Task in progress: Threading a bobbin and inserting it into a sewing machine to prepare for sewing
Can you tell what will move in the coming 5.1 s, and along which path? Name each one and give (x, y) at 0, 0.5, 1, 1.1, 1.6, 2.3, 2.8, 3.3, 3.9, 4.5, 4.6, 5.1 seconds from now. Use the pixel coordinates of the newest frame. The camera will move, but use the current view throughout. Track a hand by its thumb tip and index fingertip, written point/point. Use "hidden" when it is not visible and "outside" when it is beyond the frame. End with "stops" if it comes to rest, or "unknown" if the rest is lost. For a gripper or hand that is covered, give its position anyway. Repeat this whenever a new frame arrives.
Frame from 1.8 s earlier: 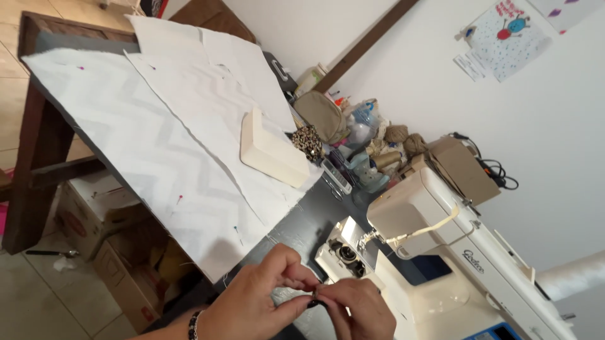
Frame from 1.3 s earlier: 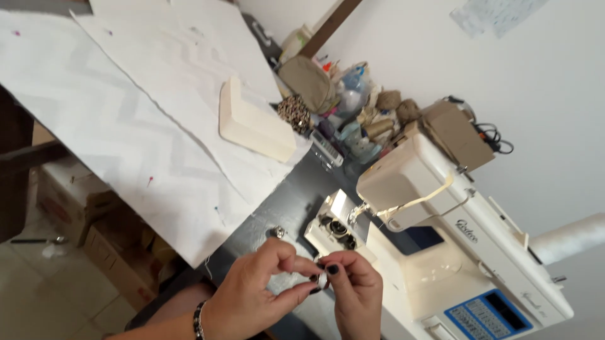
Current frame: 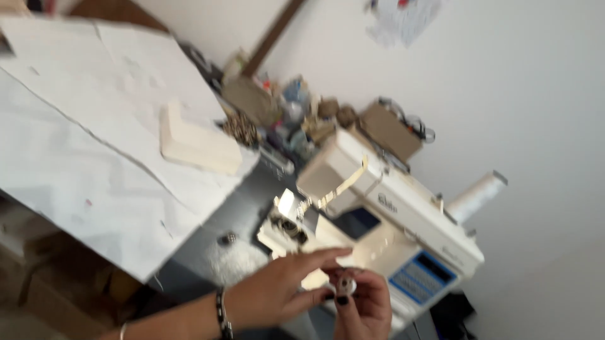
small bobbin with white thread: (347, 285) (387, 333) (313, 319) (309, 321) (294, 319) (287, 316) (284, 313) (260, 309) (243, 314) outside outside outside
left hand: (333, 294)/(352, 251) (372, 329)/(387, 314) (289, 319)/(290, 317) (282, 318)/(286, 317) (265, 330)/(274, 322) (225, 320)/(241, 317) (205, 321)/(205, 330) (211, 318)/(214, 324) (211, 312)/(221, 315) (177, 287)/(184, 284) (135, 296)/(153, 287) outside/(177, 339)
right hand: (344, 295)/(356, 275) outside/(394, 323) (311, 329)/(322, 307) (303, 330)/(318, 308) (288, 325)/(309, 307) (279, 320)/(290, 303) (279, 315)/(288, 304) (258, 317)/(259, 292) (234, 325)/(243, 291) outside/(219, 283) outside/(212, 280) (193, 339)/(207, 272)

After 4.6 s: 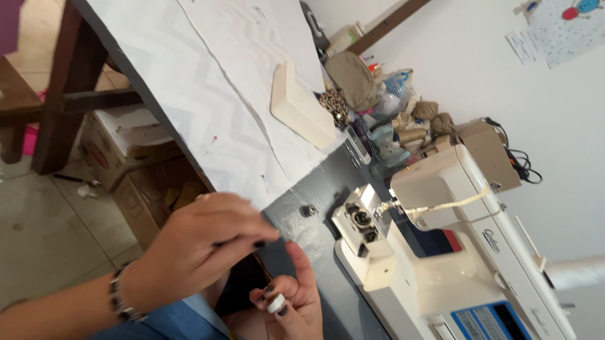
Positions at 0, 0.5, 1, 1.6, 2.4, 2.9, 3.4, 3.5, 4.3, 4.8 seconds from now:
small bobbin with white thread: (276, 303) (280, 298) (293, 263) (317, 280) (328, 270) (337, 275) (345, 262) (349, 256) (362, 257) (369, 257)
left hand: (263, 243)/(280, 242) (272, 303)/(290, 295) (286, 271)/(297, 254) (310, 286)/(322, 271) (320, 268)/(335, 259) (329, 280)/(353, 262) (340, 264)/(356, 251) (346, 259)/(361, 246) (352, 256)/(366, 246) (360, 254)/(379, 244)
right hand: (278, 303)/(293, 245) (284, 296)/(298, 238) (283, 279)/(283, 260) (332, 256)/(336, 246) (330, 276)/(331, 275) (354, 271)/(353, 265) (359, 258)/(355, 249) (358, 256)/(355, 248) (374, 256)/(371, 254) (366, 256)/(370, 254)

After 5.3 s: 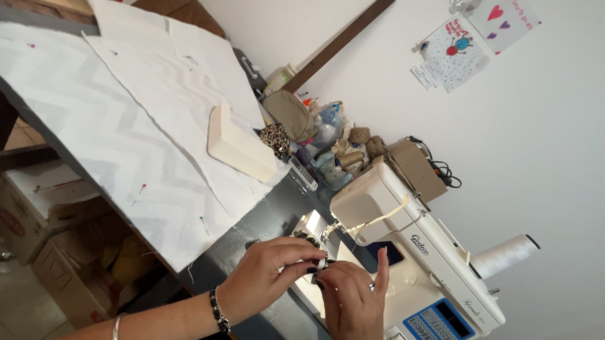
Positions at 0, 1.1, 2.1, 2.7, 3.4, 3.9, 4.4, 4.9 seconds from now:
small bobbin with white thread: (321, 263) (201, 308) (245, 280) (288, 269) (299, 307) (199, 315) (249, 318) (267, 307)
left hand: (310, 263)/(325, 255) (191, 307)/(208, 295) (233, 286)/(219, 277) (278, 276)/(271, 265) (288, 310)/(266, 298) (183, 323)/(157, 324) (237, 324)/(212, 319) (256, 311)/(257, 297)
right hand: (324, 276)/(320, 279) (207, 326)/(205, 318) (247, 304)/(243, 298) (284, 289)/(279, 288) (313, 281)/(302, 277) (195, 338)/(190, 335) (254, 309)/(252, 302) (277, 308)/(274, 303)

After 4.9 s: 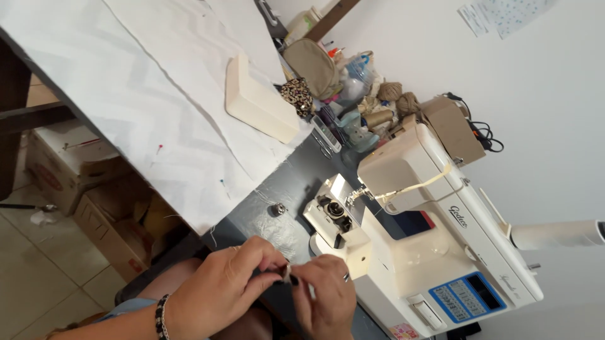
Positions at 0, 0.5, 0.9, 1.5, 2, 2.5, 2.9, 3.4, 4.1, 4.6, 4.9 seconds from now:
small bobbin with white thread: (287, 273) (288, 262) (252, 282) (271, 259) (273, 272) (276, 293) (189, 303) (248, 311) (286, 297) (285, 280) (301, 281)
left hand: (276, 276)/(276, 263) (278, 270)/(282, 255) (240, 286)/(226, 284) (259, 266)/(262, 252) (263, 276)/(258, 266) (261, 293)/(242, 286) (175, 307)/(151, 303) (228, 314)/(235, 305) (275, 301)/(257, 292) (275, 283)/(275, 270) (290, 285)/(270, 277)
right hand: (298, 276)/(295, 270) (286, 277)/(284, 273) (249, 306)/(249, 299) (270, 274)/(269, 266) (286, 267)/(282, 264) (297, 266)/(287, 260) (232, 311)/(245, 307) (270, 295)/(261, 295) (295, 280)/(291, 274) (295, 289)/(291, 287) (302, 277)/(301, 268)

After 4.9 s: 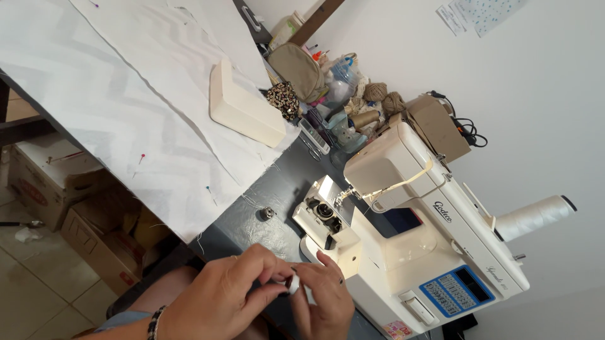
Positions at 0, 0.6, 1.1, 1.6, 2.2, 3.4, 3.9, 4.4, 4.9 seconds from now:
small bobbin with white thread: (294, 283) (324, 283) (255, 305) (166, 333) (225, 296) (284, 283) (279, 263) (291, 254) (318, 260)
left hand: (283, 287)/(263, 281) (316, 286)/(314, 274) (273, 321)/(261, 316) (155, 323)/(139, 322) (218, 298)/(195, 299) (273, 285)/(274, 272) (268, 266)/(270, 256) (278, 256)/(280, 243) (308, 262)/(292, 253)
right hand: (295, 279)/(293, 270) (334, 264)/(331, 268) (325, 257)/(321, 257) outside (245, 283)/(238, 278) (300, 257)/(292, 247) (290, 285)/(278, 277) (285, 269)/(282, 269) (314, 254)/(314, 245)

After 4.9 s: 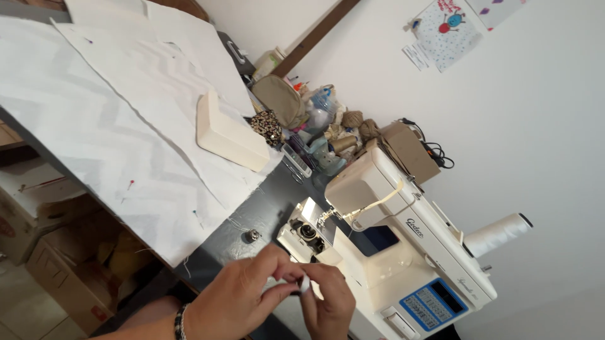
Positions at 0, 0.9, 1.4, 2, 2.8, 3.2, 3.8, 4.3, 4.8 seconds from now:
small bobbin with white thread: (304, 283) hidden hidden (85, 255) (184, 254) (181, 245) (217, 227) (264, 251) (294, 243)
left hand: (295, 286)/(279, 277) (285, 334)/(260, 298) unknown
right hand: (301, 278)/(300, 269) (310, 277)/(309, 274) outside (122, 271)/(111, 266) (206, 240)/(201, 231) (201, 253)/(196, 251) (221, 250)/(216, 243) (272, 243)/(268, 237) (296, 257)/(294, 254)

